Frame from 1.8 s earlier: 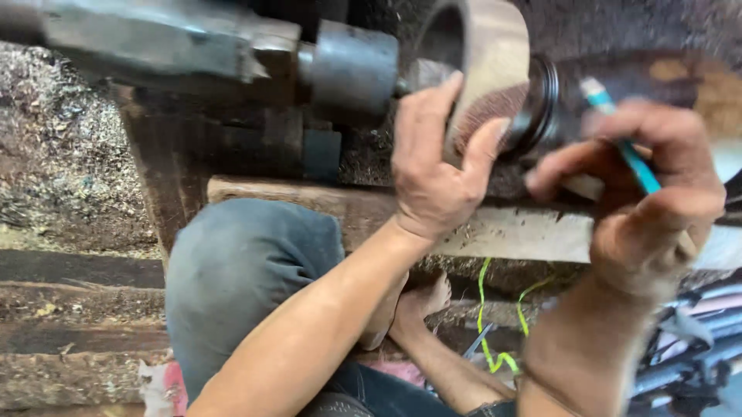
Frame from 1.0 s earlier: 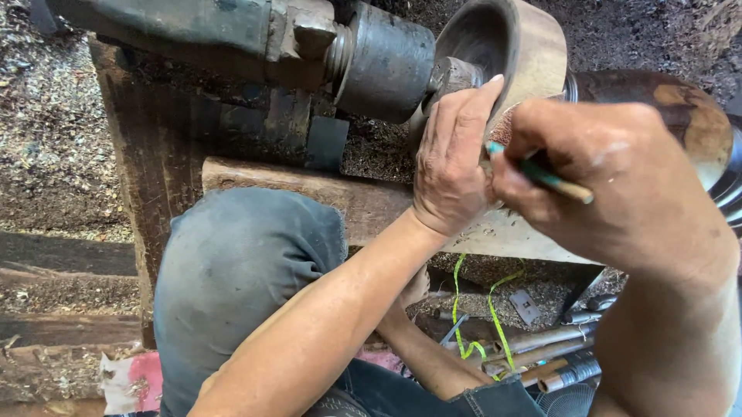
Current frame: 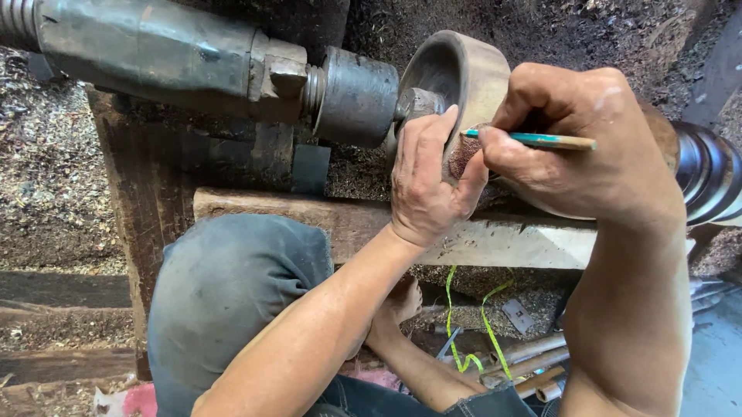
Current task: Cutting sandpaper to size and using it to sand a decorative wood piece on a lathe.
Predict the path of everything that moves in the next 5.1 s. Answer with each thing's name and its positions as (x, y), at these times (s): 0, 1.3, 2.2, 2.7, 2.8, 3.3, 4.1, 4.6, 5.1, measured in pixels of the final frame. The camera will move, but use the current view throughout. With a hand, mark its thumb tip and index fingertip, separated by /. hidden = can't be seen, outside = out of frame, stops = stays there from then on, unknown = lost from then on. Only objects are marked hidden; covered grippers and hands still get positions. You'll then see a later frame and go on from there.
teal pencil: (529, 139) (555, 124) (543, 125) outside outside (527, 113) (593, 149) (574, 153) (580, 152)
petal-shaped sandpaper piece: (465, 153) (471, 145) (468, 148) (289, 92) (321, 106) (369, 177) (463, 138) (468, 131) (472, 135)
turned wooden vase: (659, 145) (659, 145) (659, 145) (711, 152) (682, 145) (733, 155) (675, 144) stops
left hand: (485, 152)/(451, 107) (484, 151)/(450, 109) (484, 151)/(448, 112) (303, 93)/(303, 102) (318, 97)/(313, 105) (366, 172)/(368, 135) (455, 135)/(436, 124) (454, 141)/(436, 139) (460, 151)/(450, 133)
right hand: (482, 135)/(506, 132) (510, 114)/(536, 118) (502, 119)/(522, 124) outside outside (482, 98)/(485, 57) (493, 128)/(568, 119) (488, 136)/(554, 128) (489, 139)/(559, 119)

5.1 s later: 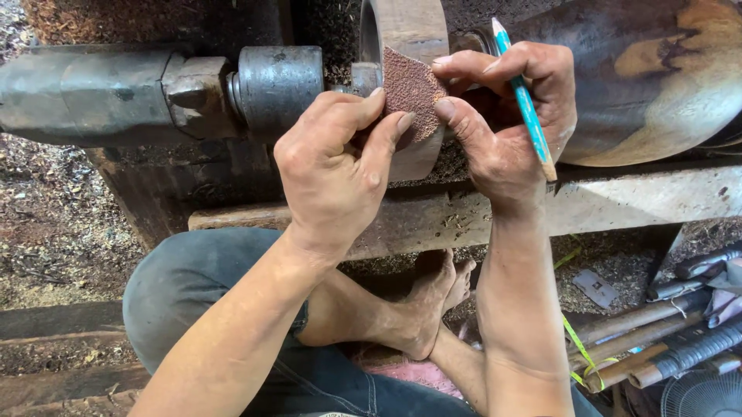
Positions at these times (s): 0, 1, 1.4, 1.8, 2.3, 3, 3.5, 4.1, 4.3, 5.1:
teal pencil: (524, 101) (544, 97) (543, 105) (538, 211) (480, 207) (472, 210) (456, 218) (498, 211) (489, 212) (480, 209)
petal-shaped sandpaper piece: (412, 95) (427, 98) (434, 102) (428, 109) (434, 110) stops
left hand: (402, 111)/(387, 94) (419, 117)/(400, 100) (417, 124)/(415, 86) (409, 135)/(426, 103) (415, 139)/(433, 104) (416, 136)/(429, 105) (416, 136)/(429, 106) (418, 135)/(431, 105) (417, 138)/(432, 105) (425, 140)/(437, 111)
right hand: (436, 99)/(496, 69) (463, 99)/(511, 71) (460, 103)/(509, 81) (553, 205)/(521, 171) (473, 176)/(483, 177) (460, 175)/(470, 177) (451, 181)/(457, 181) (489, 187)/(503, 179) (483, 187)/(493, 181) (474, 180)/(482, 180)

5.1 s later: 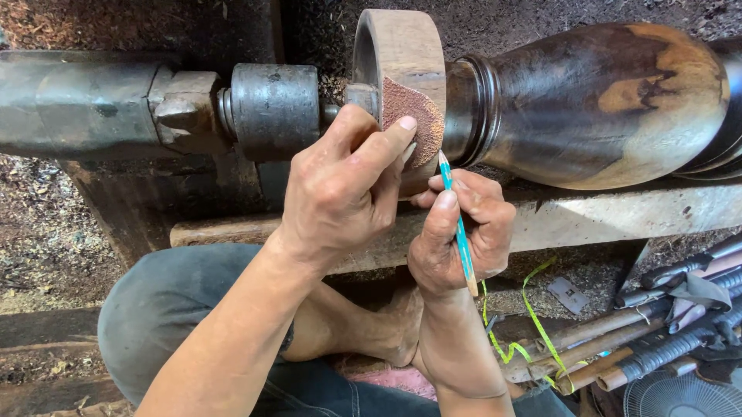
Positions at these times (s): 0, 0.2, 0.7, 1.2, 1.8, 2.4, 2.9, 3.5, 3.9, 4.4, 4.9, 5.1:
teal pencil: (458, 225) (457, 223) (454, 224) (502, 221) (463, 43) (440, 57) (476, 113) (470, 99) (462, 100) (545, 11) (433, 9) (517, 25)
petal-shaped sandpaper piece: (412, 120) (411, 120) (407, 117) (400, 111) (382, 90) (375, 94) (385, 104) (383, 109) (381, 109) outside outside (355, 35)
turned wooden vase: (614, 107) (614, 107) (614, 107) (614, 107) (614, 107) (614, 107) (614, 107) (614, 107) (614, 107) (614, 107) (630, 58) (653, 45)
left hand: (399, 150)/(411, 121) (397, 152)/(410, 121) (389, 148)/(404, 116) (384, 143)/(398, 108) (372, 136)/(376, 91) (372, 140)/(380, 95) (374, 136)/(377, 94) (375, 141)/(378, 99) (371, 140)/(377, 100) (276, 29)/(258, 9) outside (336, 13)/outside
right hand: (452, 193)/(461, 192) (450, 193)/(460, 193) (448, 192)/(456, 193) (491, 200)/(499, 183) (403, 31)/(415, 43) (383, 57)/(411, 65) (423, 97)/(448, 103) (419, 83)/(439, 93) (411, 87)/(437, 96) outside outside outside

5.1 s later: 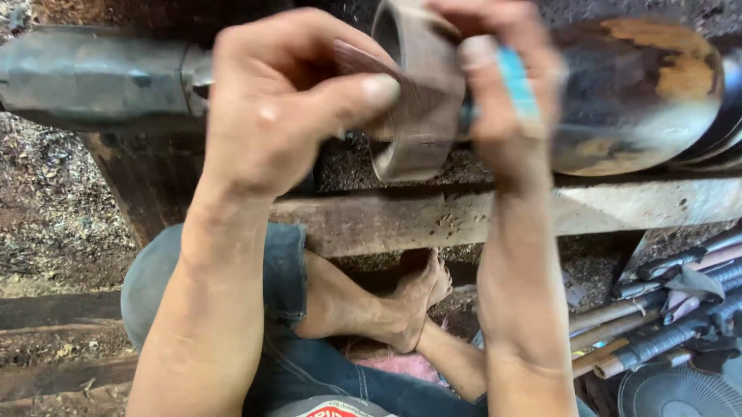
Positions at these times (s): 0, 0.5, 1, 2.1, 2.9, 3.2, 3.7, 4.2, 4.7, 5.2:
teal pencil: (516, 81) (513, 135) (497, 148) (498, 143) (503, 153) (487, 183) (547, 199) (449, 188) (424, 184) (420, 171)
petal-shaped sandpaper piece: (383, 87) (453, 64) (441, 74) (432, 92) (437, 90) (419, 121) (411, 127) (415, 128) (414, 126) (408, 127)
turned wooden vase: (626, 98) (587, 116) stops
left hand: (368, 70)/(364, 49) (448, 68)/(429, 52) (426, 75)/(412, 60) (410, 86)/(401, 78) (415, 77)/(379, 65) (418, 134)/(387, 104) (417, 140)/(379, 112) (417, 156)/(378, 109) (404, 160)/(376, 107) (399, 159)/(377, 104)
right hand: (475, 42)/(452, 19) (455, 99)/(476, 87) (445, 103)/(463, 101) (435, 116)/(451, 107) (440, 123)/(458, 122) (438, 153)/(448, 146) (516, 154)/(487, 122) (388, 180)/(411, 173) (381, 178)/(400, 166) (373, 165)/(395, 158)

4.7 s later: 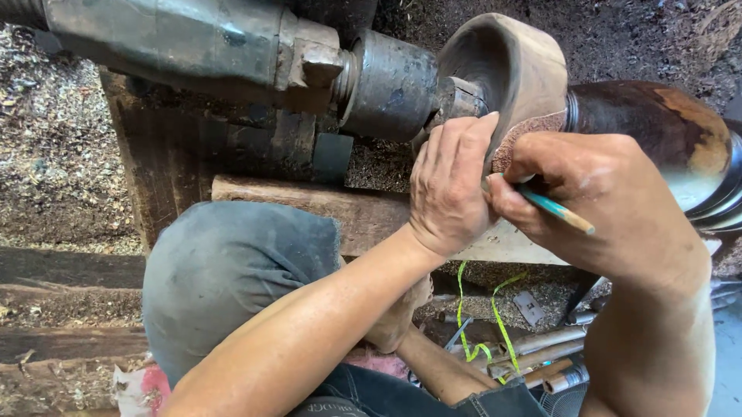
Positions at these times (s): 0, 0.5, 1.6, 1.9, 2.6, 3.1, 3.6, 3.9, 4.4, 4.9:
teal pencil: (543, 203) (546, 190) (606, 162) (633, 138) (618, 125) (627, 122) (623, 129) (606, 139) (741, 130) (588, 176)
petal-shaped sandpaper piece: (524, 134) (515, 134) (507, 141) (515, 140) (511, 143) (516, 141) (518, 141) (510, 143) (522, 133) (507, 134)
left hand: (501, 166)/(489, 110) (493, 164)/(489, 107) (525, 155)/(488, 106) (527, 150)/(492, 108) (525, 149)/(494, 109) (521, 155)/(489, 113) (522, 156)/(491, 111) (523, 154)/(491, 111) (520, 152)/(485, 111) (514, 153)/(474, 111)
right hand: (492, 188)/(516, 179) (489, 176)/(516, 172) (517, 129)/(547, 138) (550, 111)/(579, 124) (541, 105)/(567, 120) (559, 99)/(582, 113) (559, 98)/(585, 130) (542, 105)/(568, 128) (658, 73)/(642, 71) (544, 112)/(569, 115)

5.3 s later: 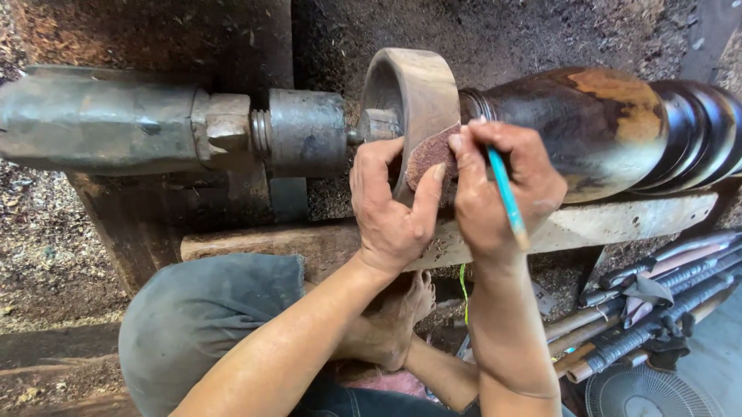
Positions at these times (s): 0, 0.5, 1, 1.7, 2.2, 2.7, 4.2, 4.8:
teal pencil: (503, 185) (530, 194) (497, 163) (473, 162) (522, 139) (465, 47) (546, 118) (533, 107)
petal-shaped sandpaper piece: (431, 155) (422, 152) (424, 163) (415, 166) (428, 162) (328, 44) (431, 80) (419, 78)
turned wooden vase: (586, 133) (586, 133) (586, 133) (586, 133) (586, 133) (600, 145) (630, 121) (630, 121)
left hand: (437, 168)/(406, 143) (425, 160)/(400, 151) (428, 172)/(405, 153) (428, 173)/(401, 153) (428, 174)/(403, 155) (334, 57)/(317, 62) (433, 85)/(403, 82) (411, 94)/(401, 70)
right hand: (466, 133)/(481, 134) (490, 169)/(504, 142) (446, 145)/(463, 147) (436, 143)/(457, 152) (472, 115)/(485, 125) (420, 25)/(404, 36) (448, 88)/(506, 80) (441, 87)/(501, 69)

